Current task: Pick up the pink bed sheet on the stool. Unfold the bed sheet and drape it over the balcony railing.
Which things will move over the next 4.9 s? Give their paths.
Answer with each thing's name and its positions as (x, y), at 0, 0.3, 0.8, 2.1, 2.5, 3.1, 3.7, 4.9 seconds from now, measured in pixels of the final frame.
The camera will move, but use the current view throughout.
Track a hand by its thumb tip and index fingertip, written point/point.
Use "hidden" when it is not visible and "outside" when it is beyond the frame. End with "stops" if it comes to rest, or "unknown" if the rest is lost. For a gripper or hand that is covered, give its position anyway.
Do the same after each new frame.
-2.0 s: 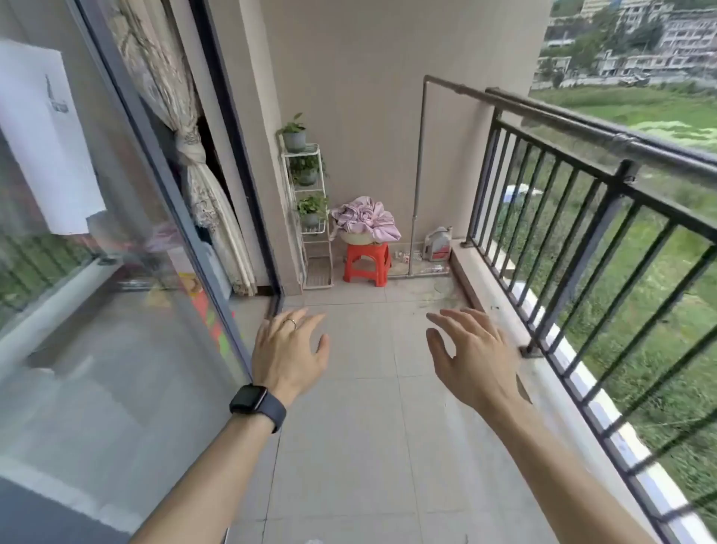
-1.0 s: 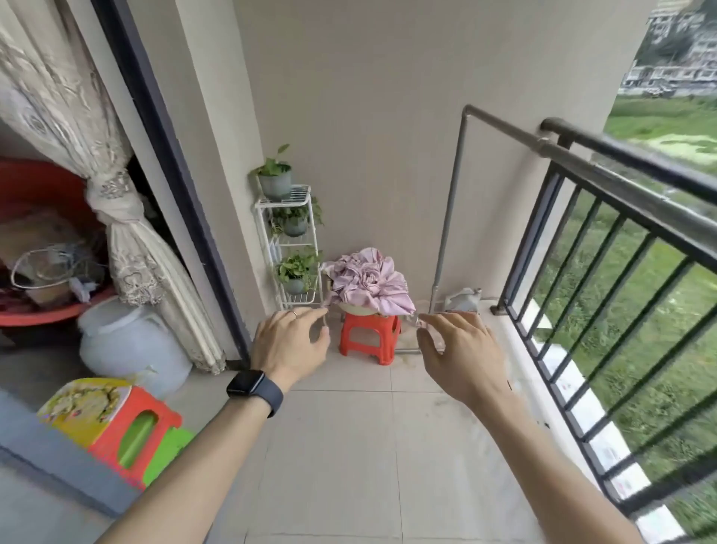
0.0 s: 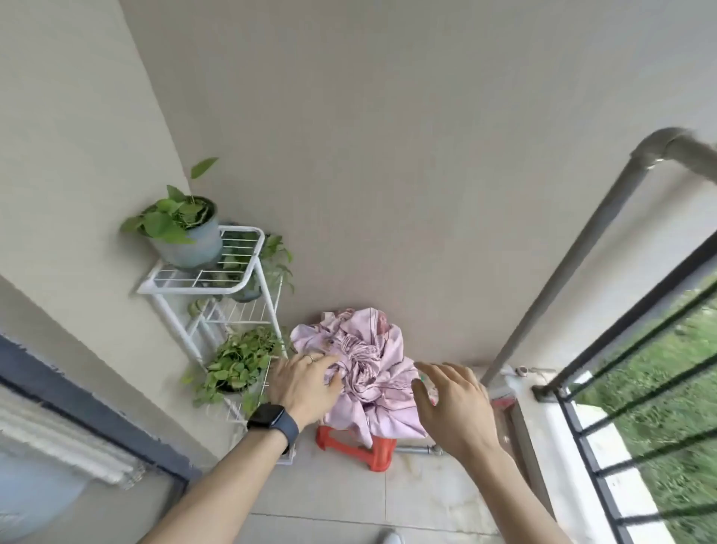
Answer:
pink floral bed sheet: (363, 368) (363, 368) (357, 366) (392, 229) (434, 168) (507, 214) (537, 176) outside
left hand: (337, 372)/(339, 357) (339, 344)/(338, 339) (343, 335)/(333, 334) (406, 111)/(398, 104) outside (549, 106)/(518, 62) (523, 3)/outside unknown
right hand: (418, 386)/(415, 373) (391, 343)/(389, 336) (371, 334)/(375, 331) (443, 111)/(448, 115) (545, 87)/(546, 60) outside outside unknown

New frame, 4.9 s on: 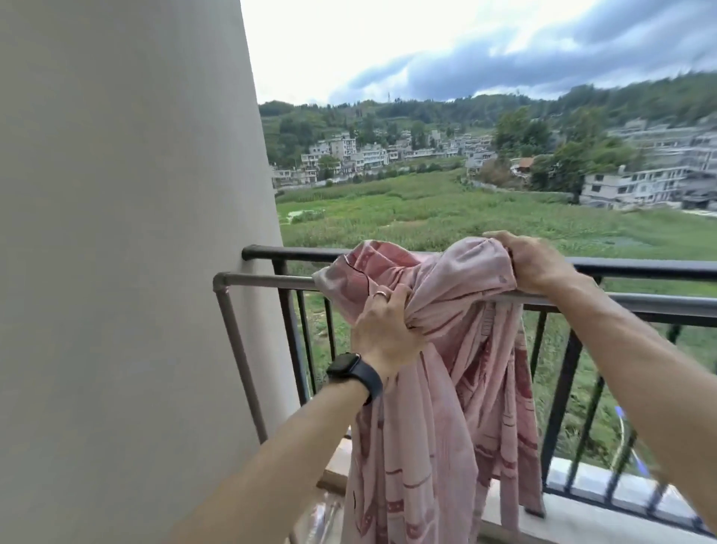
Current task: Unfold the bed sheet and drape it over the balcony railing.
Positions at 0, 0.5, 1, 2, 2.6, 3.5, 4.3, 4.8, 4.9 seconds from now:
pink floral bed sheet: (439, 376) (467, 417) (425, 408) (330, 376) (302, 357) (313, 378) (336, 376) (336, 376) (340, 381)
left hand: (412, 323)/(409, 291) (407, 338)/(367, 305) (287, 290)/(284, 281) (227, 274)/(234, 273) (195, 259)/(200, 270) (213, 262)/(213, 268) (262, 255)/(241, 275) (260, 266)/(249, 286) (262, 261)/(248, 288)
right hand: (494, 267)/(489, 243) (461, 333)/(510, 272) (621, 323)/(622, 292) (368, 299)/(384, 285) (318, 277)/(343, 292) (287, 282)/(301, 271) (352, 257)/(380, 288) (352, 267)/(379, 297) (359, 260)/(388, 295)

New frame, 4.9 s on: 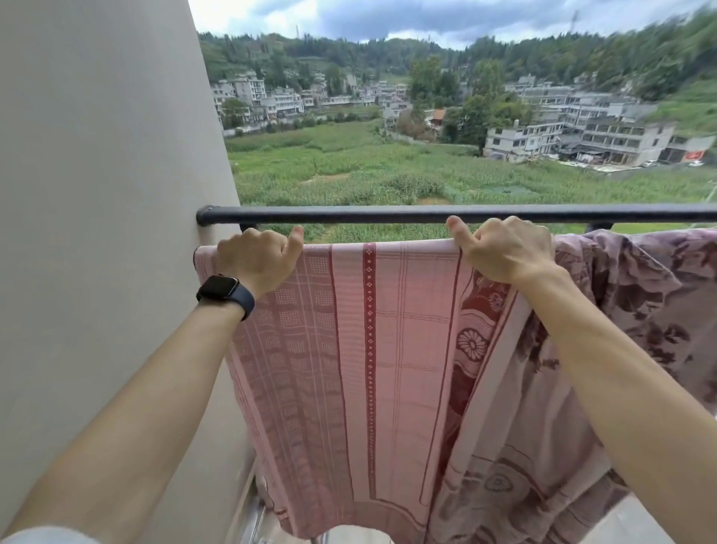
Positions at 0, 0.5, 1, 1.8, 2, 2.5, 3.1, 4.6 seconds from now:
pink floral bed sheet: (454, 381) (477, 382) (525, 395) (559, 375) (561, 347) (650, 387) (705, 400) outside
left hand: (297, 227)/(274, 267) (339, 240)/(318, 262) (313, 237)/(295, 252) (577, 252)/(539, 249) (551, 207)/(523, 216) (611, 246)/(566, 236) (596, 246)/(555, 245) outside
right hand: (453, 218)/(492, 261) (518, 261)/(530, 246) (575, 263)/(571, 231) outside outside outside outside outside

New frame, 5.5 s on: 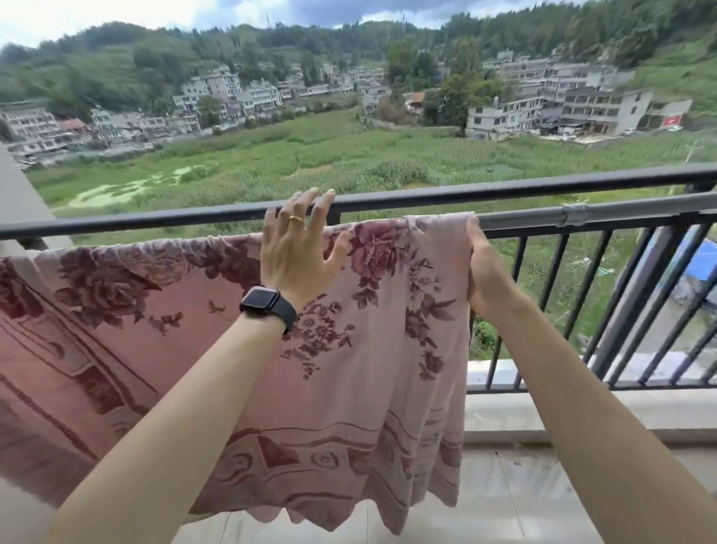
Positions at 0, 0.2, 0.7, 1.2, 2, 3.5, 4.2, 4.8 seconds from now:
pink floral bed sheet: (269, 370) (296, 359) (343, 353) (382, 324) (408, 324) (169, 316) (133, 346) (129, 337)
left hand: (343, 234)/(328, 195) (344, 245)/(342, 223) (452, 236)/(440, 193) (451, 245)/(451, 209) (472, 198)/(447, 163) (167, 242)/(145, 254) (170, 285)/(125, 304) (63, 245)/(69, 240)
right hand: (463, 221)/(431, 240) (523, 214)/(520, 221) (564, 205)/(532, 232) (584, 233)/(580, 236) (498, 211)/(481, 201) (191, 227)/(185, 225) (148, 236)/(146, 239) (107, 186)/(128, 195)

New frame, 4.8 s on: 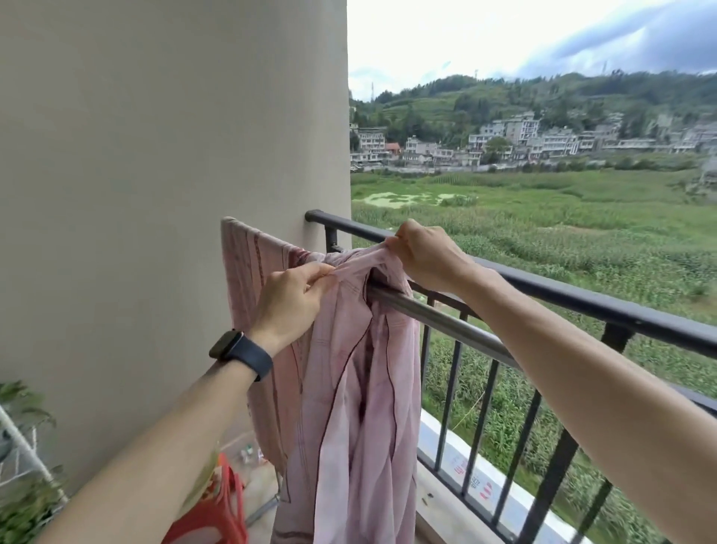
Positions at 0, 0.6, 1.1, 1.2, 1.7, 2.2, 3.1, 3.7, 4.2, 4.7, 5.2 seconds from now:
pink floral bed sheet: (334, 381) (334, 365) (321, 375) (322, 371) (410, 445) outside hidden hidden hidden hidden hidden
left hand: (333, 275)/(339, 270) (352, 288)/(337, 283) (360, 250)/(337, 261) (368, 246)/(347, 259) (645, 349)/(595, 357) unknown
right hand: (389, 233)/(401, 245) (368, 250)/(382, 267) (356, 265)/(380, 261) (378, 257)/(402, 256) (619, 337)/(632, 339) unknown

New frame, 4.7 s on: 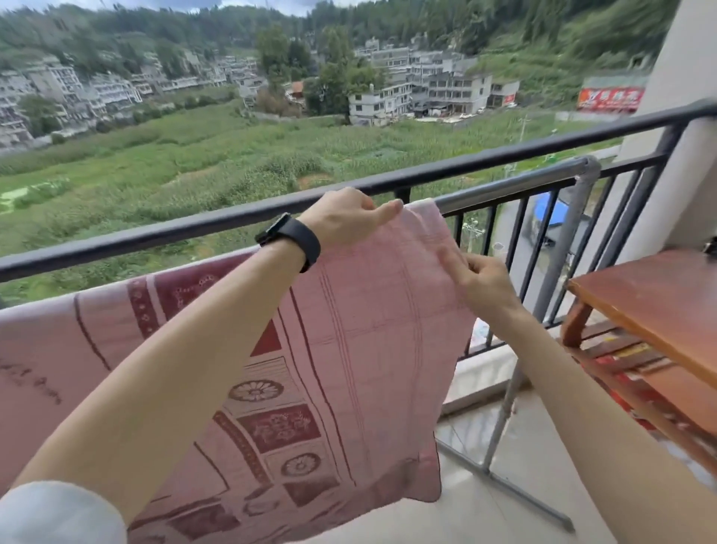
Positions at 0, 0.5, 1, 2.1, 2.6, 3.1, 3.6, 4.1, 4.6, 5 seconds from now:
pink floral bed sheet: (247, 376) (298, 354) (349, 346) (471, 287) (480, 282) (472, 285) (360, 344) stops
left hand: (403, 204)/(370, 236) (453, 198)/(426, 190) (494, 185)/(479, 181) (587, 142)/(572, 149) (616, 146)/(589, 162) (623, 152)/(609, 145) (378, 371)/(364, 343) outside unknown
right hand: (440, 245)/(469, 283) (485, 256)/(486, 283) (517, 203)/(520, 224) (598, 189)/(590, 193) (601, 212)/(596, 223) (616, 225)/(613, 229) (437, 340)/(427, 330) outside outside unknown

